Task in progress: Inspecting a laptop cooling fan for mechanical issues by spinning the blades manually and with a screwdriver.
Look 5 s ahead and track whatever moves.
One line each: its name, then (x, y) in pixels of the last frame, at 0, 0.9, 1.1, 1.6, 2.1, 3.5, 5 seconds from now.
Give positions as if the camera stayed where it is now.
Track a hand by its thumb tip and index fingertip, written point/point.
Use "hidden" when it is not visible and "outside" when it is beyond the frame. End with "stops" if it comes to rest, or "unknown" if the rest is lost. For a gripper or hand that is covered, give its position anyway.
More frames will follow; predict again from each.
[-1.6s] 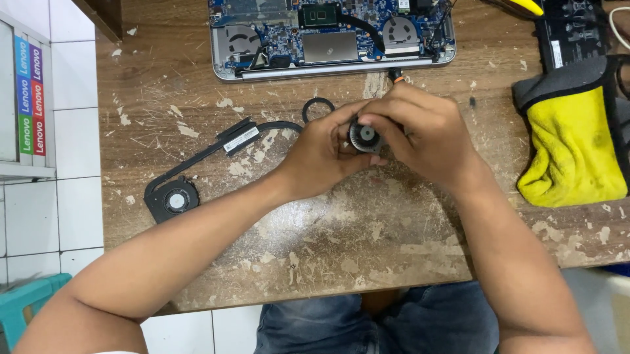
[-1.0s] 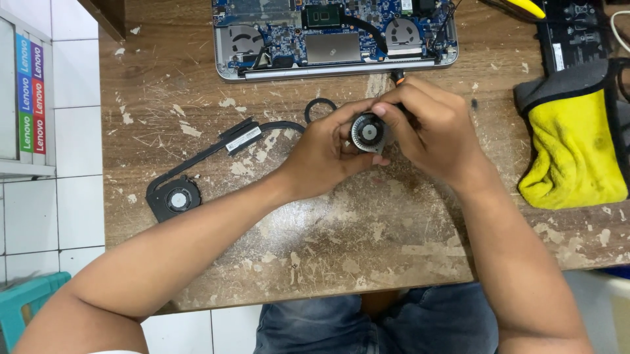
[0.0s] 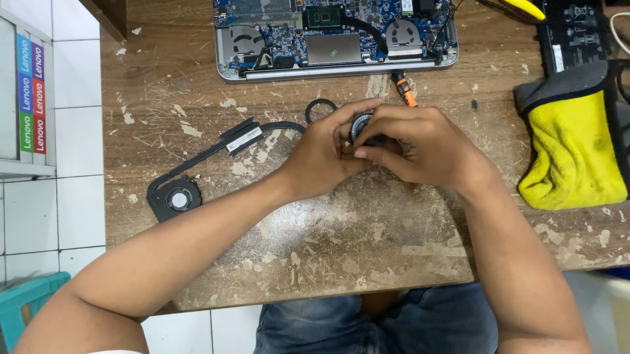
small thin black hand tool: (379, 141) (381, 137) (377, 136) (390, 121) (377, 138) (392, 118) (396, 116)
right hand: (358, 149)/(356, 145) (364, 147)/(362, 141) (357, 142)/(354, 140) (383, 131)/(378, 126) (358, 146)/(355, 146) (379, 124)/(380, 122) (381, 126)/(378, 120)

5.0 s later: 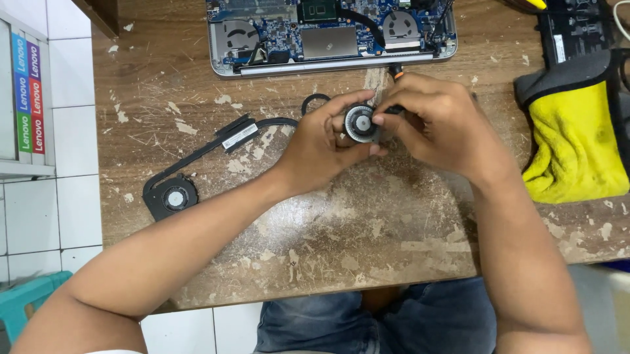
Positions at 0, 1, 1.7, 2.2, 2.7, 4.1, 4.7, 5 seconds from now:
small thin black hand tool: (394, 110) (392, 111) (379, 124) (392, 117) (388, 121) (393, 121) (393, 121) (393, 126)
left hand: (376, 152)/(375, 97) (379, 154)/(374, 97) (380, 152)/(373, 94) (374, 148)/(369, 92) (375, 147)/(369, 90) (358, 115)/(366, 89) stops
right hand: (379, 121)/(376, 115) (378, 118)/(373, 111) (361, 140)/(357, 129) (382, 127)/(380, 120) (375, 134)/(370, 128) (373, 138)/(369, 133) (372, 133)/(372, 129) (378, 144)/(372, 136)

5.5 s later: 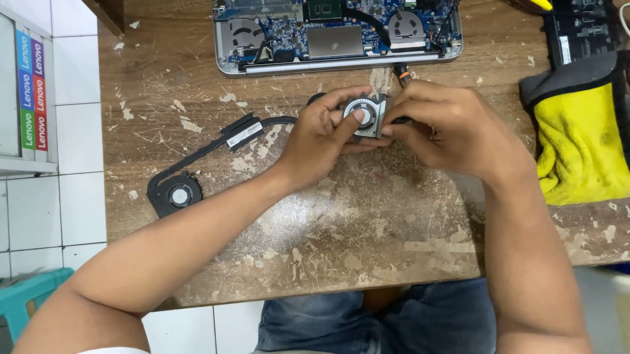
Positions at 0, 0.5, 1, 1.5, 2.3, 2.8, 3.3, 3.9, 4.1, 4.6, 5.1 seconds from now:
small round laptop cooling fan: (363, 117) (367, 123) (365, 126) (363, 138) (364, 125) stops
small thin black hand tool: (402, 120) (403, 107) (400, 106) (387, 113) (401, 97) (401, 98) (401, 97) (402, 93) (411, 87) (409, 96) (404, 95)
left hand: (366, 115)/(374, 92) (374, 123)/(382, 100) (379, 134)/(384, 105) (384, 147)/(385, 127) (377, 132)/(377, 106) stops
right hand: (386, 132)/(383, 126) (386, 115)/(389, 106) (377, 117)/(379, 107) (370, 121)/(369, 115) (384, 105)/(390, 98) (377, 103)/(382, 100) (378, 104)/(384, 101) (379, 102)/(384, 97) (394, 89)/(397, 88) (383, 101)/(390, 97) (383, 104)/(387, 98)

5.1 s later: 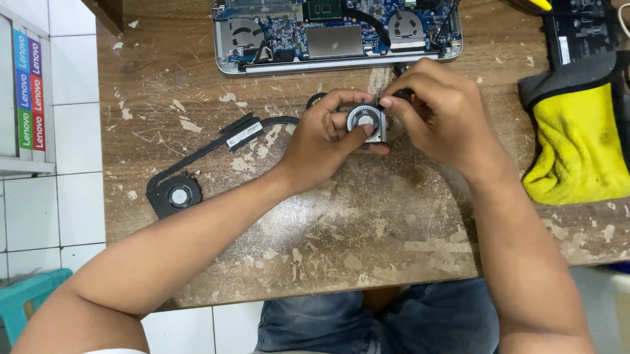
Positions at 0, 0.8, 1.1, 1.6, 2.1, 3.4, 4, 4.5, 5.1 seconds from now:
small round laptop cooling fan: (365, 123) (365, 122) (365, 121) (369, 131) (373, 137) (374, 127) (372, 122) (373, 131) (371, 128)
small thin black hand tool: (403, 93) (404, 96) (408, 87) (393, 103) (384, 117) (394, 107) (397, 119) (390, 117) (398, 122)
left hand: (375, 129)/(375, 105) (374, 127)/(375, 106) (374, 128)/(374, 105) (379, 143)/(382, 117) (386, 165)/(385, 119) (387, 157)/(380, 106) (385, 154)/(376, 101) (387, 162)/(373, 114) (384, 160)/(371, 111)
right hand: (382, 103)/(386, 96) (379, 101)/(386, 99) (390, 89)/(395, 87) (371, 112)/(374, 107) (363, 128)/(362, 119) (379, 114)/(379, 109) (377, 136)/(374, 132) (368, 123)/(366, 116) (379, 138)/(379, 136)

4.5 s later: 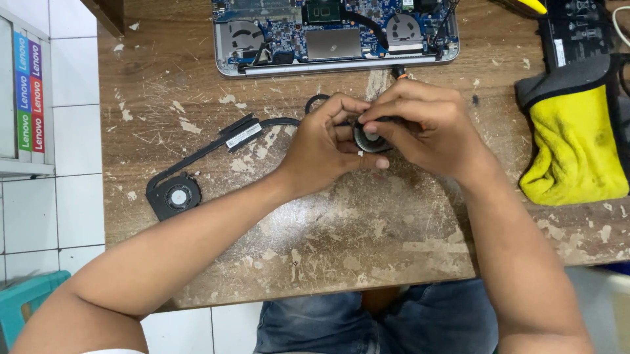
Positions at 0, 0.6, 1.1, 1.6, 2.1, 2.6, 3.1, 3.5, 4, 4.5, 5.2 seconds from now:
small thin black hand tool: (389, 119) (397, 124) (394, 111) (403, 121) (389, 123) (404, 115) (403, 126) (387, 132) (404, 104) (386, 129) (393, 112)
left hand: (386, 165)/(372, 117) (383, 162)/(370, 113) (386, 167)/(373, 121) (385, 164)/(373, 117) (386, 173)/(376, 126) (384, 165)/(370, 117) (383, 164)/(366, 118) (386, 166)/(372, 120) (386, 157)/(371, 117) (381, 153)/(370, 114) (379, 146)/(375, 111)
right hand: (367, 126)/(365, 118) (378, 140)/(378, 138) (373, 118)/(375, 112) (385, 141)/(381, 135) (366, 133)/(365, 127) (385, 126)/(382, 122) (381, 150)/(379, 143) (364, 148)/(362, 140) (382, 109)/(388, 103) (363, 144)/(363, 137) (372, 119)/(371, 115)

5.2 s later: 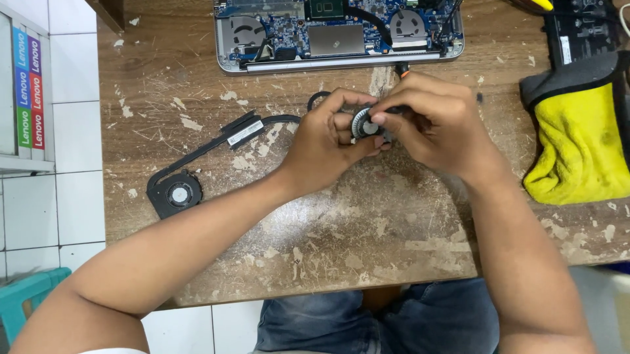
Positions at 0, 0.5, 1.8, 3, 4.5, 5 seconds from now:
small thin black hand tool: (397, 110) (397, 102) (388, 122) (393, 109) (387, 114) (385, 121)
left hand: (382, 144)/(378, 109) (378, 138)/(374, 107) (378, 144)/(377, 91) (377, 143)/(375, 89) (379, 151)/(383, 101) (382, 150)/(383, 98)
right hand: (375, 117)/(374, 113) (378, 111)/(381, 106) (370, 134)/(366, 126) (379, 118)/(379, 110) (373, 121)/(368, 113) (369, 134)/(363, 126)

